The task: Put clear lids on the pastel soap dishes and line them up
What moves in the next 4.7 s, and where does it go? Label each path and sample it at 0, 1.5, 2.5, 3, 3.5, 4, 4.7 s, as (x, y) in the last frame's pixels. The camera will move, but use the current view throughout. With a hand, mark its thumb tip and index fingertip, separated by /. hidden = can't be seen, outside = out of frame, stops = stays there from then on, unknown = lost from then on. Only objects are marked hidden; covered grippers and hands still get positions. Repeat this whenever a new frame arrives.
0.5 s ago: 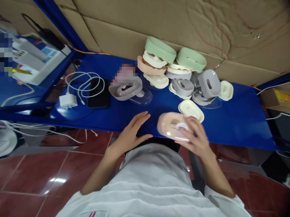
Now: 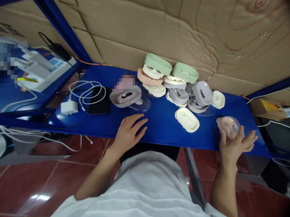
gray soap dish: (126, 96) (167, 122) (167, 126) (164, 122) (160, 124) (185, 124) (246, 123)
clear lid with sticker: (140, 104) (140, 104) (167, 124) (164, 120) (160, 122) (185, 122) (248, 122)
left hand: (144, 126)/(147, 120) (158, 131)/(164, 124) (163, 138)/(169, 122) (159, 132)/(166, 115) (156, 134)/(161, 119) (156, 137)/(156, 111) (155, 129)/(158, 121)
right hand: (218, 131)/(240, 126) (168, 134)/(166, 124) (168, 136)/(186, 119) (169, 135)/(168, 122) (168, 136)/(165, 124) (187, 136)/(196, 122) (267, 126)/(264, 116)

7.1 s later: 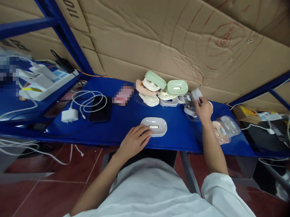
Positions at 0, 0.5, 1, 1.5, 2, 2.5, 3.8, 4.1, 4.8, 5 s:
gray soap dish: (154, 127) (154, 127) (154, 127) (154, 127) (157, 124) (155, 127) (155, 127) (156, 128) (224, 137) (237, 139)
clear lid with sticker: hidden (185, 98) (189, 96) (187, 94) (156, 123) (155, 125) (155, 125) (156, 126) (224, 136) (238, 138)
left hand: (149, 136)/(153, 133) (148, 136)/(152, 132) (149, 136)/(152, 132) (155, 135)/(157, 130) (150, 134)/(152, 119) (150, 135)/(150, 124) (150, 136)/(148, 123) (150, 136)/(148, 124) (150, 135)/(152, 127) (150, 135)/(151, 129)
right hand: (196, 100)/(198, 97) (184, 104)/(189, 97) (186, 101)/(191, 98) (188, 97)/(189, 92) (161, 135)/(158, 127) (160, 136)/(154, 130) (161, 137)/(155, 128) (159, 138)/(158, 125) unknown

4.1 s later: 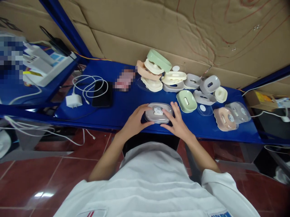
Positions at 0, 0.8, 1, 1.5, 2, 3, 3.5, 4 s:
gray soap dish: (159, 113) (232, 124) (245, 126) (243, 121) stops
clear lid with sticker: (159, 112) (231, 123) (246, 126) (245, 121) stops
gray soap dish: (204, 98) (204, 98) (204, 98) (204, 98) (204, 98) (197, 92) (174, 109) (166, 108)
cream drain tray: hidden hidden hidden hidden (171, 102) (162, 112) (158, 110) hidden
green soap dish: (186, 101) (186, 101) (186, 101) (187, 99) (183, 90) (170, 90) stops
left hand: (154, 122)/(151, 109) (153, 120)/(155, 112) (153, 120)/(155, 115) (158, 111)/(160, 107) (165, 113)/(169, 109) (157, 119)/(162, 119) (156, 118)/(165, 108) (158, 119)/(162, 106)

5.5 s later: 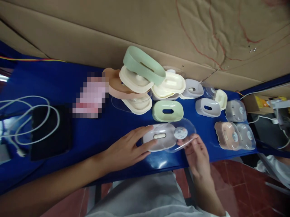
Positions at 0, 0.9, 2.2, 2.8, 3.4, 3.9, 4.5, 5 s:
gray soap dish: (159, 137) (160, 141) (202, 124) stops
clear lid with sticker: (180, 135) (160, 140) (204, 123) stops
green soap dish: (168, 112) (168, 112) (168, 116) (172, 112) (151, 147) (177, 112) (151, 130) (157, 126)
pink soap dish: (123, 87) (123, 87) (148, 135) (150, 136) (149, 129) (165, 106) (175, 109) (175, 109)
cream drain tray: (138, 104) (138, 104) (138, 104) (138, 104) (141, 108) (152, 139) hidden hidden
clear lid with sticker: (121, 105) (121, 105) (121, 105) (121, 105) (121, 105) (121, 105) (121, 105) (128, 112)
left hand: (147, 148)/(155, 141) (148, 151)/(158, 141) (125, 134)/(123, 118) (137, 129)/(138, 124) (132, 117)/(134, 113) (144, 151)/(146, 151) (143, 145)/(147, 144) (130, 129)/(132, 130)
right hand: (194, 142)/(191, 143) (168, 152)/(162, 144) (165, 127)/(159, 116) (167, 125)/(163, 114) (151, 163)/(143, 159) (172, 127)/(171, 116) (149, 153)/(145, 144) (156, 144)/(152, 129)

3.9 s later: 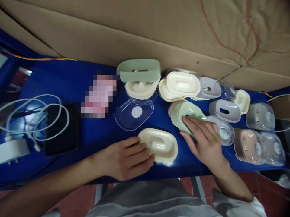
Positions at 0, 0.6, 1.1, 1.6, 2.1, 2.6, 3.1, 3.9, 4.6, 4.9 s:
green soap dish: (188, 118) (157, 134) (164, 130) (163, 140) (163, 140) (163, 140) (157, 131) (157, 128) (153, 133) (146, 123)
pink soap dish: (174, 109) (186, 112) stops
clear lid with sticker: (135, 112) (135, 112) (134, 114) (148, 146) (166, 143) (164, 130) (157, 129) (157, 127) (153, 132) (146, 122)
cream drain tray: (142, 88) (142, 88) (142, 88) (142, 88) (142, 88) (142, 88) (142, 88) (142, 88) (142, 90) (151, 95)
left hand: (149, 157)/(151, 158) (148, 149)/(152, 149) (135, 132)/(138, 135) (134, 127)/(126, 134) (151, 152)/(160, 141) (151, 157)/(165, 156) (148, 140)/(157, 134) (147, 139)/(156, 124) (143, 144)/(148, 130) (138, 135)/(143, 121)
right hand: (180, 134)/(180, 122) (154, 157)/(150, 147) (162, 149)/(159, 133) (163, 158)/(157, 169) (174, 156)/(166, 138) (169, 150)/(171, 132) (166, 145)/(165, 127) (162, 146)/(159, 131) (149, 103)/(149, 93) (153, 111)/(163, 99)

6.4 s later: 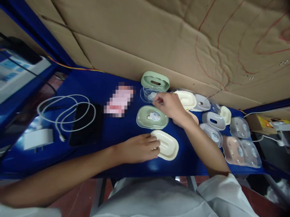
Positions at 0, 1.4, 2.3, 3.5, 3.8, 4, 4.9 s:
cream drain tray: (165, 145) (161, 143) (156, 143) hidden hidden hidden hidden
green soap dish: (155, 81) (154, 81) (174, 141) (162, 138) (168, 140) (166, 141) (166, 142)
clear lid with sticker: (153, 96) (190, 142) (190, 142) (190, 141) (172, 140) (167, 140) (167, 141)
left hand: (157, 154)/(156, 151) (154, 156)/(151, 150) (156, 150)/(164, 153) (154, 151)/(156, 148) (157, 150)/(168, 136) (156, 151)/(169, 134) (154, 153)/(166, 137)
right hand: (154, 102)/(154, 102) (160, 89)/(163, 76) (175, 157)/(173, 156) (189, 154)/(194, 140) (175, 158)/(174, 144) (167, 158)/(163, 146) (167, 158)/(163, 148)

